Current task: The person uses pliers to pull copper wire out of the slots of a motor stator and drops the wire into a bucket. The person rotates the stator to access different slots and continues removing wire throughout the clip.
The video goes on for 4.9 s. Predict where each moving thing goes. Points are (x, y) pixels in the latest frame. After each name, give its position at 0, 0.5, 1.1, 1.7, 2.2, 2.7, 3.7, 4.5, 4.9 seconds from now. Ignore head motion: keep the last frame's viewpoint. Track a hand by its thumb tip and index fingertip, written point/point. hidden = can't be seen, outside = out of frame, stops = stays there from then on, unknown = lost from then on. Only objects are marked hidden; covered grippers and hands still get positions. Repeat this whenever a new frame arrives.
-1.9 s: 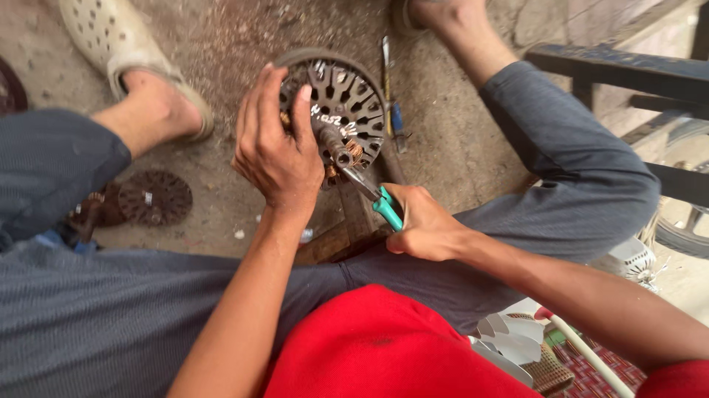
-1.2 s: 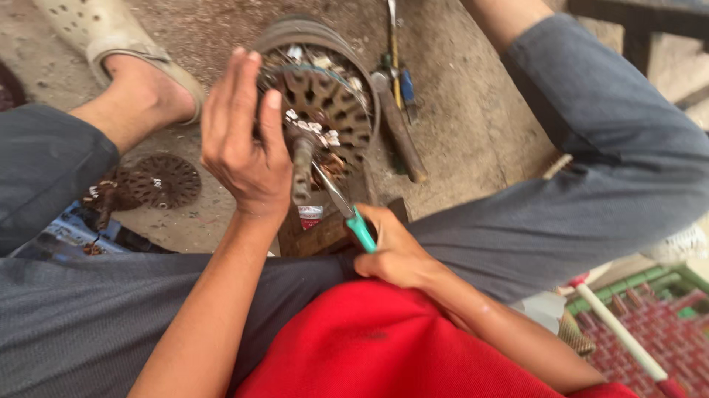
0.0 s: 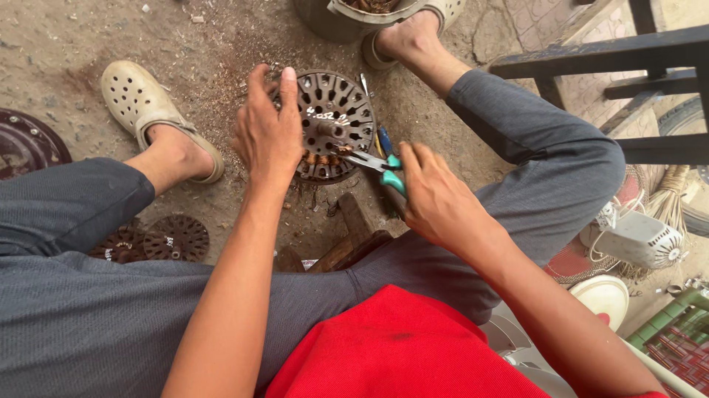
round slotted motor stator: (325, 122) (324, 121) (321, 120) (326, 120) (326, 125) (329, 132) (346, 134) (336, 186) (328, 185)
teal-handled needle-nose pliers: (383, 167) (376, 190) (365, 179) (383, 162) (382, 181) (393, 185) (414, 151) (395, 225) (389, 230)
clump of copper wire: (339, 154) (339, 150) (343, 151) (346, 151) (342, 160) (348, 165) (372, 151) (347, 214) (347, 216)
left hand: (284, 71)/(263, 67) (275, 69)/(288, 89) (324, 91)/(280, 64) (316, 84)/(281, 76) (321, 85)/(280, 72) (328, 66)/(281, 48) (385, 56)/(343, 87) (354, 133)/(337, 130) (371, 162)/(338, 129)
right hand: (409, 190)/(409, 145) (417, 217)/(370, 211) (396, 194)/(366, 194) (389, 188)/(378, 154) (388, 210)/(373, 205) (401, 185)/(373, 218) (423, 170)/(430, 148) (415, 232)/(395, 262) (423, 260)/(380, 260)

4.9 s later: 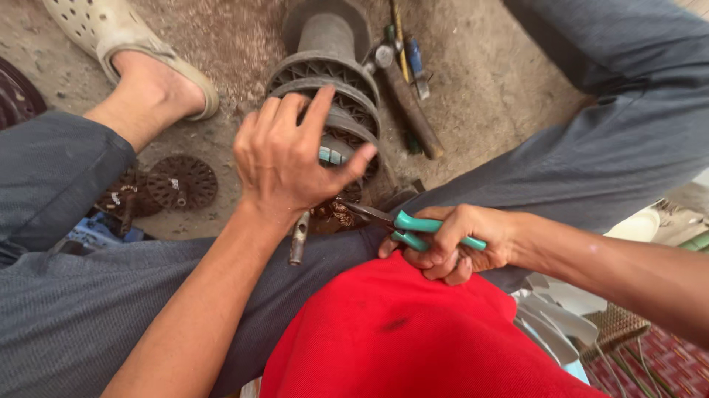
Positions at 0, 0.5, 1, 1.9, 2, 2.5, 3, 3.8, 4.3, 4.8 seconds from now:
round slotted motor stator: (317, 171) (312, 152) (296, 73) (289, 67) (291, 73) (314, 81) (318, 80) (323, 87) (317, 86) (310, 67)
teal-handled needle-nose pliers: (394, 222) (400, 203) (404, 46) (398, 69) (403, 77) (386, 148) (408, 151) (394, 115) (389, 109) (396, 99)
clump of copper wire: (342, 210) (340, 183) (342, 74) (334, 76) (336, 85) (351, 98) (357, 90) (364, 94) (356, 68) (366, 67)
left hand: (370, 141)/(324, 96) (351, 106)/(306, 86) outside outside/(250, 24) outside/(249, 25) (366, 2)/outside (374, 9)/outside (377, 9)/outside outside outside
right hand: (437, 263)/(385, 257) (437, 238)/(416, 202) (454, 59)/(430, 26) (424, 80)/(421, 37) (427, 98)/(422, 64) (405, 173)/(378, 204) (417, 190)/(396, 176) (412, 135)/(417, 89) (401, 157)/(404, 128) (404, 125)/(416, 86)

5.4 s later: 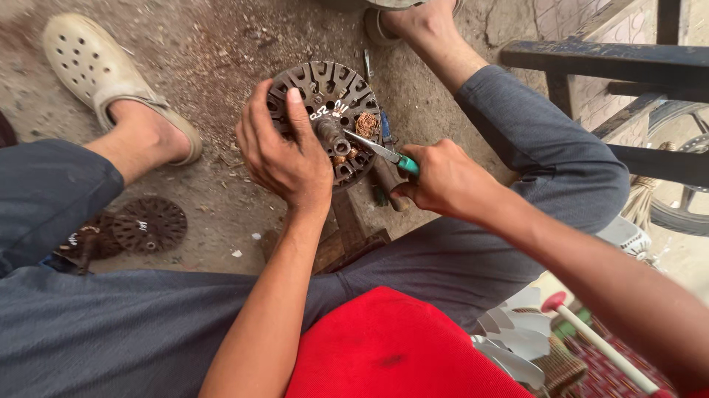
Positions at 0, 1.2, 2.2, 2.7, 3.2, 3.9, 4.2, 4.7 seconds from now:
teal-handled needle-nose pliers: (394, 158) (399, 163) (398, 136) (395, 133) (396, 142) (378, 151) (380, 153) (393, 153)
clump of copper wire: (367, 126) (374, 127) (357, 109) (358, 117) (360, 121) (352, 123) (355, 128) (356, 136)
left hand: (293, 93)/(266, 82) (298, 92)/(274, 82) (290, 86)/(267, 74) (292, 83)/(264, 72) (290, 92)/(264, 81) (291, 83)/(268, 69) (290, 84)/(270, 72) (301, 81)/(278, 70)
right hand: (398, 188)/(408, 166) (396, 187)/(395, 156) (400, 149)/(414, 137) (400, 159)/(417, 165) (413, 168)/(428, 151) (398, 188)/(399, 177) (394, 182)/(391, 192) (404, 178)/(406, 164)

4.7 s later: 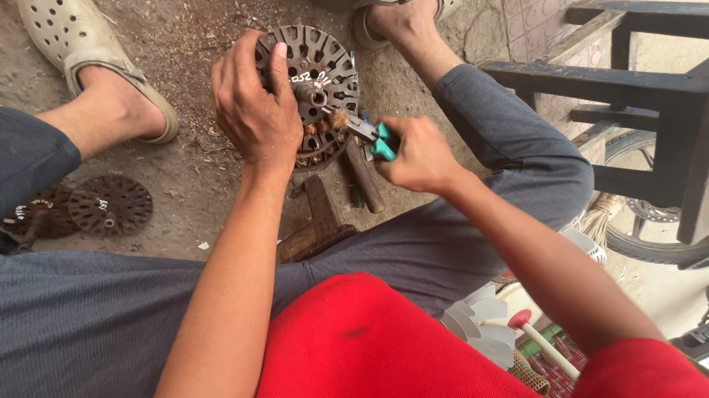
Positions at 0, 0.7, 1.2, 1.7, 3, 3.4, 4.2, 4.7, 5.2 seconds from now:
round slotted motor stator: (304, 88) (302, 89) (305, 81) (303, 81) (291, 98) (306, 91) stops
teal-handled needle-nose pliers: (372, 134) (410, 159) (369, 176) (355, 168) (360, 188) (326, 205) (347, 199) (347, 209) (354, 177)
clump of copper wire: (338, 119) (334, 125) (332, 117) (330, 117) (296, 143) (303, 139) (307, 139) (313, 140) (307, 139)
left hand: (280, 47)/(257, 34) (272, 46)/(255, 35) (268, 39)/(251, 28) (267, 42)/(252, 33) (296, 44)/(276, 11) (317, 28)/(300, 23) (314, 30)/(300, 33) (315, 31)/(303, 35) (321, 34)/(302, 33)
right hand: (383, 160)/(385, 146) (389, 175)/(394, 158) (339, 198)/(349, 185) (329, 201)/(334, 191) (364, 250)/(332, 205) (361, 266)/(309, 222) (382, 263)/(314, 232) (382, 266)/(315, 231) (373, 210)/(334, 222)

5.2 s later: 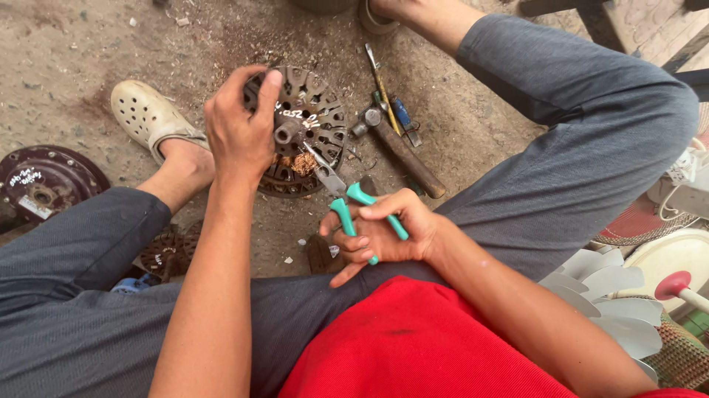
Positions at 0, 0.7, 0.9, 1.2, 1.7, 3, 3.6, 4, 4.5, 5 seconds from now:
round slotted motor stator: (291, 124) (291, 117) (292, 120) (289, 124) (286, 118) (287, 127) (288, 136) (289, 132) (296, 152) (289, 164)
teal-handled needle-nose pliers: (339, 190) (359, 164) (364, 161) (360, 178) (350, 182) (357, 177) (325, 184) (356, 176) (361, 162) (350, 166)
clump of copper wire: (304, 164) (320, 154) (324, 157) (313, 167) (310, 160) (315, 147) (312, 142) (318, 151) (322, 154) (308, 159)
left hand: (277, 72)/(270, 74) (281, 84)/(255, 74) (280, 82)/(251, 74) (276, 85)/(247, 80) (274, 83)/(246, 79) (255, 110)/(239, 113) (263, 118)/(237, 123) (239, 86)/(209, 71) (303, 90)/(270, 90) (282, 110)/(254, 117)
right hand: (364, 217)/(334, 236) (376, 187)/(378, 174) (379, 175)/(378, 152) (365, 193)/(362, 188) (409, 186)/(353, 178) (349, 224)/(347, 213) (310, 228)/(317, 208) (366, 221)/(369, 211) (385, 197)/(389, 182) (382, 184)/(382, 151)

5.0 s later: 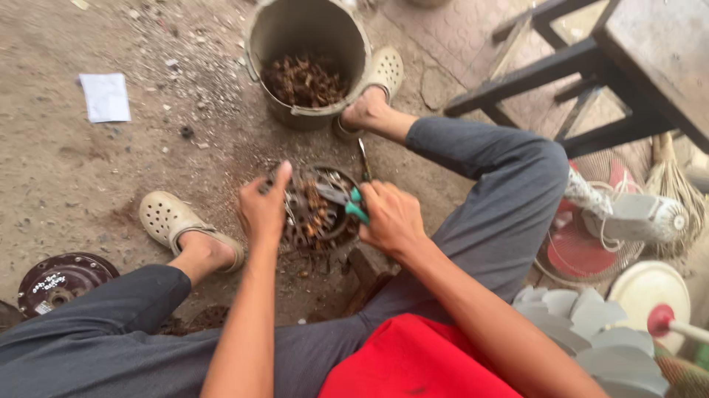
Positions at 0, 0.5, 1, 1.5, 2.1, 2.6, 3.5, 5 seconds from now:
round slotted motor stator: (297, 207) (315, 207) (318, 201) (315, 197) (318, 207) (317, 203) (317, 199) (244, 209)
teal-handled needle-nose pliers: (347, 200) (374, 206) (374, 213) (367, 195) (370, 207) (370, 212) (433, 156) (342, 184)
clump of copper wire: (315, 197) (333, 204) (336, 208) (331, 196) (332, 205) (331, 208) (419, 107) hidden
left hand: (291, 165)/(264, 177) (316, 171)/(298, 168) (335, 174)/(305, 160) (321, 166)/(295, 164) (325, 175)/(297, 171) (324, 172)/(300, 171) (288, 155)/(284, 154) (235, 211)/(246, 238)
right hand: (374, 212)/(370, 186) (385, 228)/(369, 236) (386, 235)/(384, 237) (382, 224)/(379, 204) (385, 226)/(375, 239) (386, 227)/(385, 218) (421, 188)/(399, 164) (334, 210)/(334, 197)

